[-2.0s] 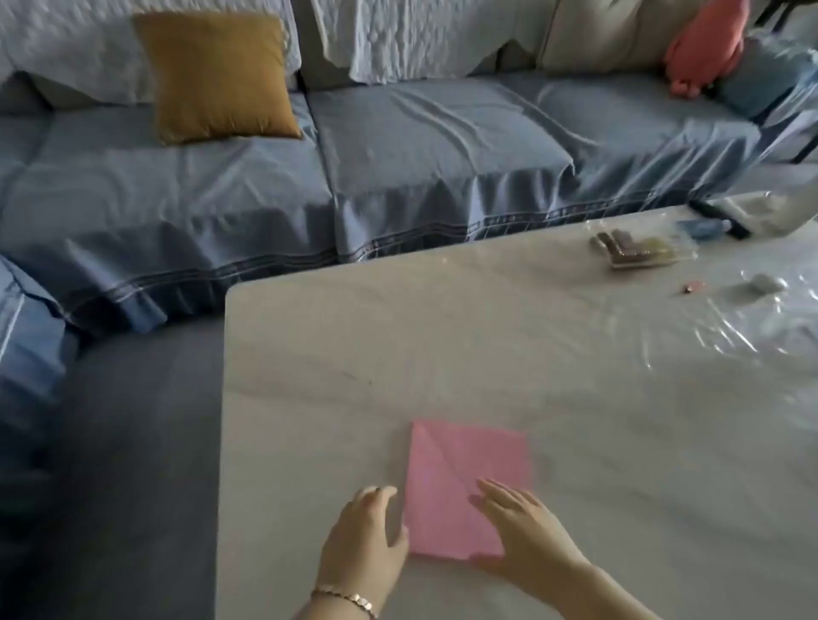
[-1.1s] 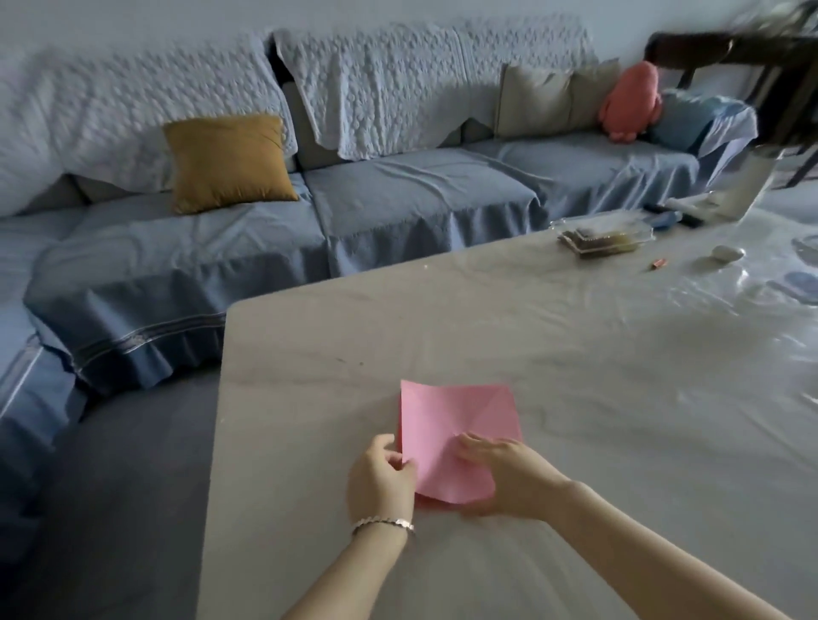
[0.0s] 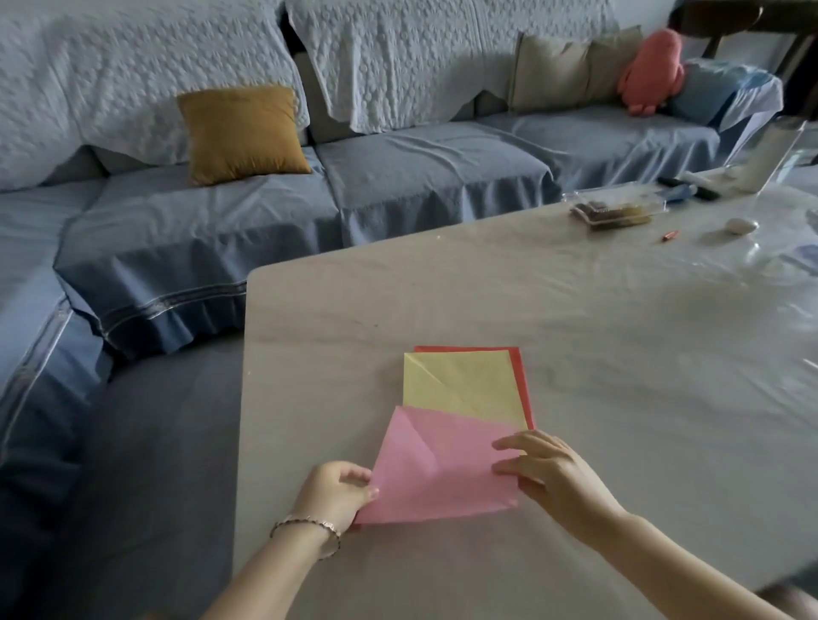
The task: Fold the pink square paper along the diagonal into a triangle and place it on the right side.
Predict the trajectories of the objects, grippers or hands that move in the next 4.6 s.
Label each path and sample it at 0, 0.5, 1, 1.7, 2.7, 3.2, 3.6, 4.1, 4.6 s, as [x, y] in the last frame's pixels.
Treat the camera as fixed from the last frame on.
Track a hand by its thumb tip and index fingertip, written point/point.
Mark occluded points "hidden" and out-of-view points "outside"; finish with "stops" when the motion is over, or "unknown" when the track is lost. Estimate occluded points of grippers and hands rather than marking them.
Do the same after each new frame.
pink paper sheet: [441, 465] [436, 502] [442, 465] [474, 485] [463, 542] [429, 511] [431, 510] [438, 508] [441, 511]
left hand: [375, 493]/[376, 482] [393, 444]/[395, 453] [396, 447]/[409, 456] [435, 461]/[447, 428] [441, 471]/[449, 459] [385, 502]/[393, 514] [391, 496]/[395, 497] [386, 499]/[393, 502] [385, 501]/[394, 499]
right hand: [510, 484]/[493, 474] [475, 546]/[476, 553] [477, 455]/[479, 463] [499, 442]/[498, 430] [478, 473]/[460, 476] [437, 504]/[423, 481] [450, 477]/[464, 483] [441, 424]/[431, 391] [469, 554]/[446, 450]

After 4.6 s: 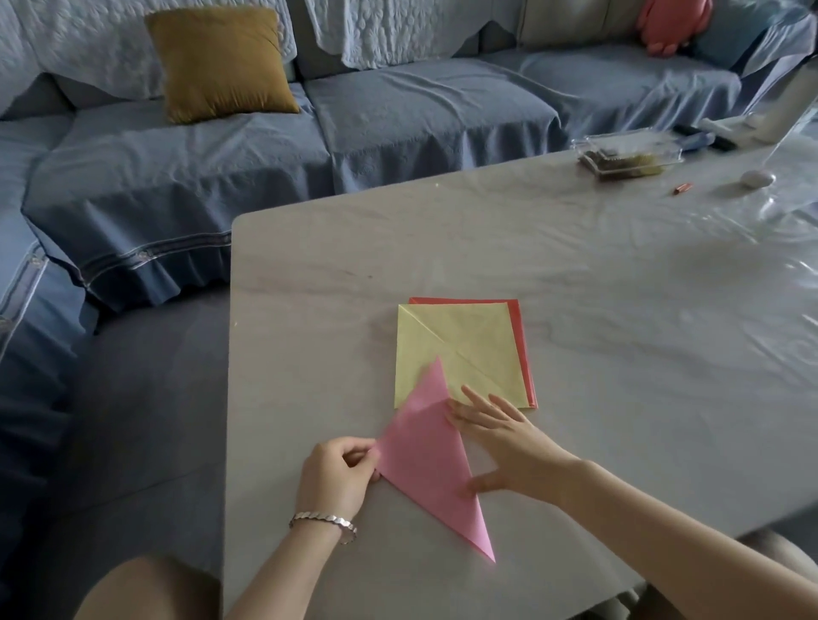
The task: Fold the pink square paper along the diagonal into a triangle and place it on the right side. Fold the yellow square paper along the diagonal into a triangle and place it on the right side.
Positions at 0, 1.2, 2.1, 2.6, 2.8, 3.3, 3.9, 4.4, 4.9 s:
pink paper sheet: [435, 460] [579, 373] [610, 392] stops
yellow paper sheet: [461, 353] [461, 353] [467, 355] [453, 374] [431, 418] [441, 408] [447, 415] [452, 433] [447, 442]
left hand: [378, 450]/[387, 448] [404, 390]/[383, 363] [417, 378]/[399, 368] [400, 400]/[388, 374] [389, 384]/[342, 372] [375, 401]/[385, 402] [428, 400]/[424, 372] [424, 394]/[426, 357] [422, 398]/[428, 368]
right hand: [461, 501]/[440, 401] [597, 373]/[594, 348] [484, 417]/[484, 405] [447, 407]/[439, 413] [445, 453]/[435, 454] [471, 423]/[469, 416] [465, 392]/[469, 391] [467, 386]/[471, 371] [464, 389]/[463, 377]

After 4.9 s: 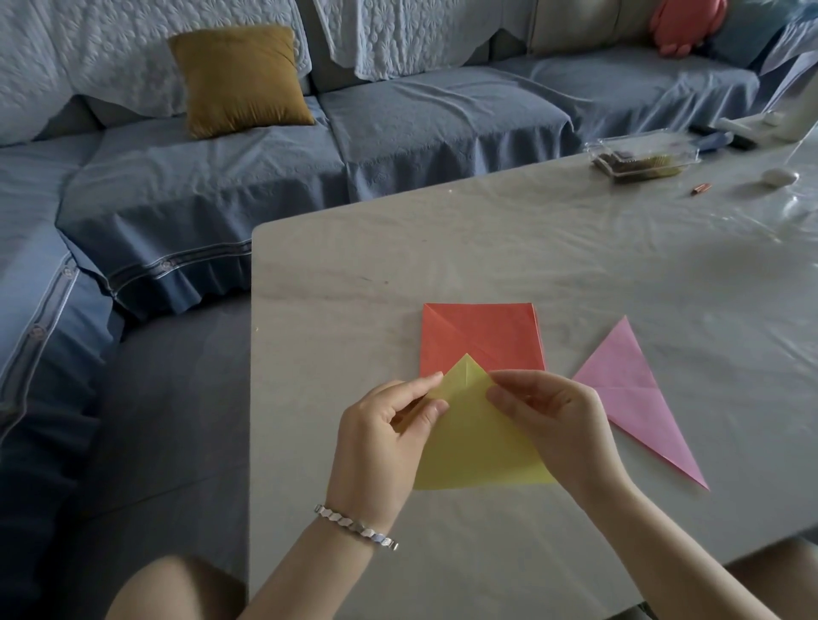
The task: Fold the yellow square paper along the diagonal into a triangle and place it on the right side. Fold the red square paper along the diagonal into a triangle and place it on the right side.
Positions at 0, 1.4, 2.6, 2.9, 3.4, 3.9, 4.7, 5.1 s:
yellow paper sheet: [472, 437] [434, 464] [434, 461] [435, 463] [614, 391] [632, 409] stops
red paper sheet: [483, 336] [483, 336] [483, 336] [483, 336] [483, 336] [496, 340] [462, 349] [422, 407]
left hand: [442, 399]/[447, 369] [377, 453]/[389, 442] [375, 456]/[387, 446] [374, 451]/[390, 439] [424, 385]/[425, 365] [430, 372]/[422, 352] [391, 366]/[397, 378] [354, 434]/[354, 435]
right hand: [483, 391]/[482, 378] [446, 436]/[457, 416] [489, 561]/[455, 432] [465, 534]/[454, 424] [621, 389]/[601, 370] [512, 400]/[505, 370] [485, 450]/[485, 402] [471, 457]/[465, 462]

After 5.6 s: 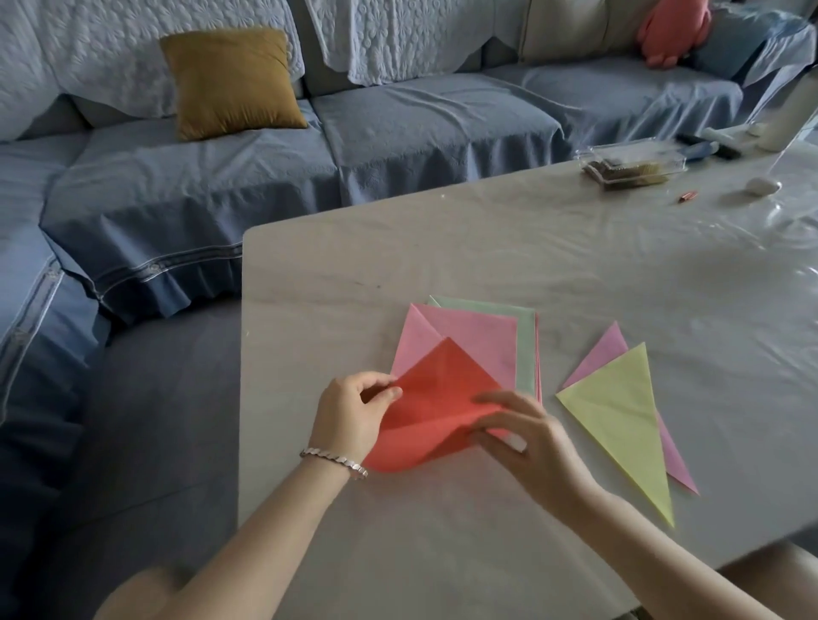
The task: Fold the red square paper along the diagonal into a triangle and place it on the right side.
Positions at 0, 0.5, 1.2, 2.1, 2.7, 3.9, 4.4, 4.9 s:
red paper sheet: [435, 407] [452, 424] [467, 445] [424, 455] [437, 461] [461, 443] [615, 417] [619, 416]
pink paper sheet: [469, 337] [469, 337] [469, 337] [469, 337] [469, 337] [469, 337] [469, 337] [476, 356]
left hand: [399, 388]/[401, 384] [425, 393]/[428, 377] [442, 397]/[444, 371] [382, 448]/[388, 446] [381, 461]/[389, 455] [399, 444]/[403, 440] [398, 380]/[380, 356] [419, 375]/[392, 364]
right hand: [469, 428]/[462, 420] [468, 389]/[472, 390] [472, 386]/[477, 376] [430, 488]/[416, 464] [444, 391]/[439, 359] [466, 466]/[471, 403] [623, 420]/[623, 386] [485, 420]/[477, 402]

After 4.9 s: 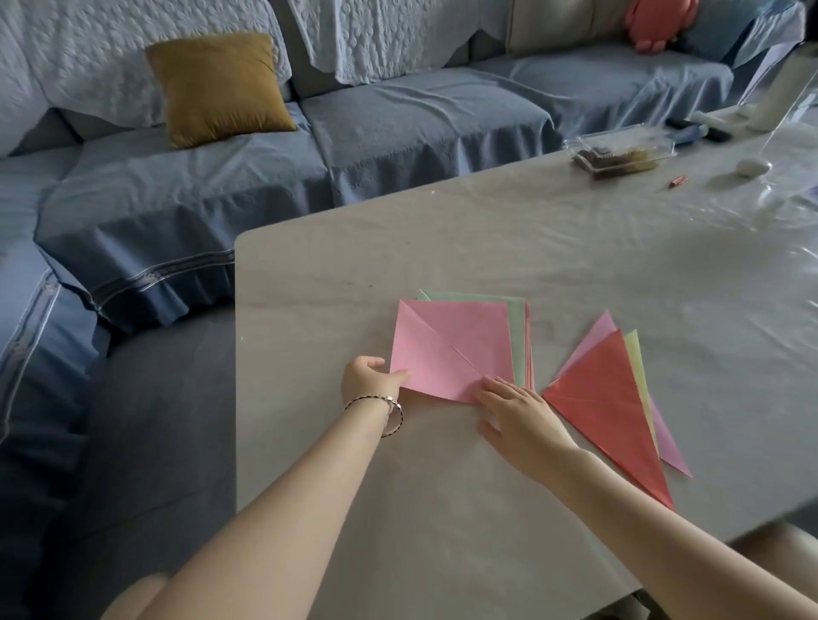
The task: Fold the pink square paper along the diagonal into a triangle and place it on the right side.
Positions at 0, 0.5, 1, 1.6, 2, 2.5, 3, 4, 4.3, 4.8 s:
pink paper sheet: [451, 349] [422, 370] [410, 412] [416, 404] [431, 415] [436, 441] [441, 453] [451, 481] [462, 505] [419, 441]
left hand: [412, 371]/[386, 361] [368, 391]/[369, 397] [353, 447]/[351, 440] [372, 401]/[383, 402] [389, 402]/[399, 407] [419, 399]/[427, 381] [422, 405]/[429, 388] [425, 406]/[429, 385] [443, 433]/[448, 435] [377, 448]/[385, 453]
right hand: [479, 414]/[471, 396] [466, 456]/[456, 405] [467, 451]/[456, 447] [463, 407]/[456, 402] [470, 383]/[469, 379] [458, 399]/[461, 395] [458, 396]/[464, 392] [457, 411]/[459, 419] [441, 438]/[447, 436] [442, 489]/[440, 472]

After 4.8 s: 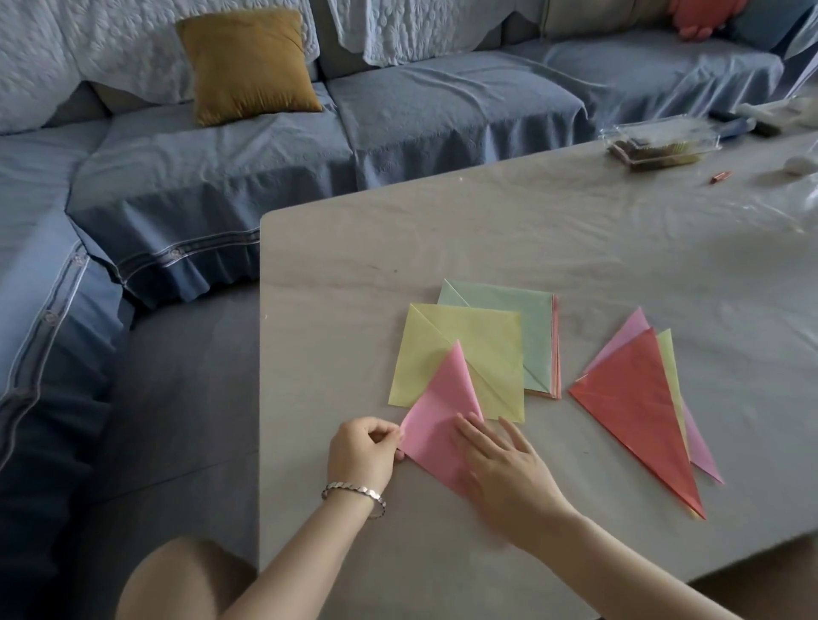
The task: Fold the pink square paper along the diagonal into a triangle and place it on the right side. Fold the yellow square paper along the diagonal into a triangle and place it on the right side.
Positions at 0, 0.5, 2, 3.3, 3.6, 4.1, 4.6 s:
pink paper sheet: [447, 428] [453, 433] [531, 400] [645, 410] stops
yellow paper sheet: [467, 340] [467, 340] [467, 340] [443, 415] [435, 424] [451, 409] [474, 416]
left hand: [400, 433]/[408, 438] [405, 427]/[406, 440] [437, 393]/[443, 403] [382, 431]/[379, 426] [394, 389]/[388, 387] [403, 394]/[414, 398] [452, 397]/[448, 362]
right hand: [464, 478]/[461, 461] [462, 367]/[454, 339] [540, 393]/[530, 362] [479, 471]/[478, 468] [464, 484]/[457, 483] [479, 383]/[479, 384] [479, 381]/[485, 382]

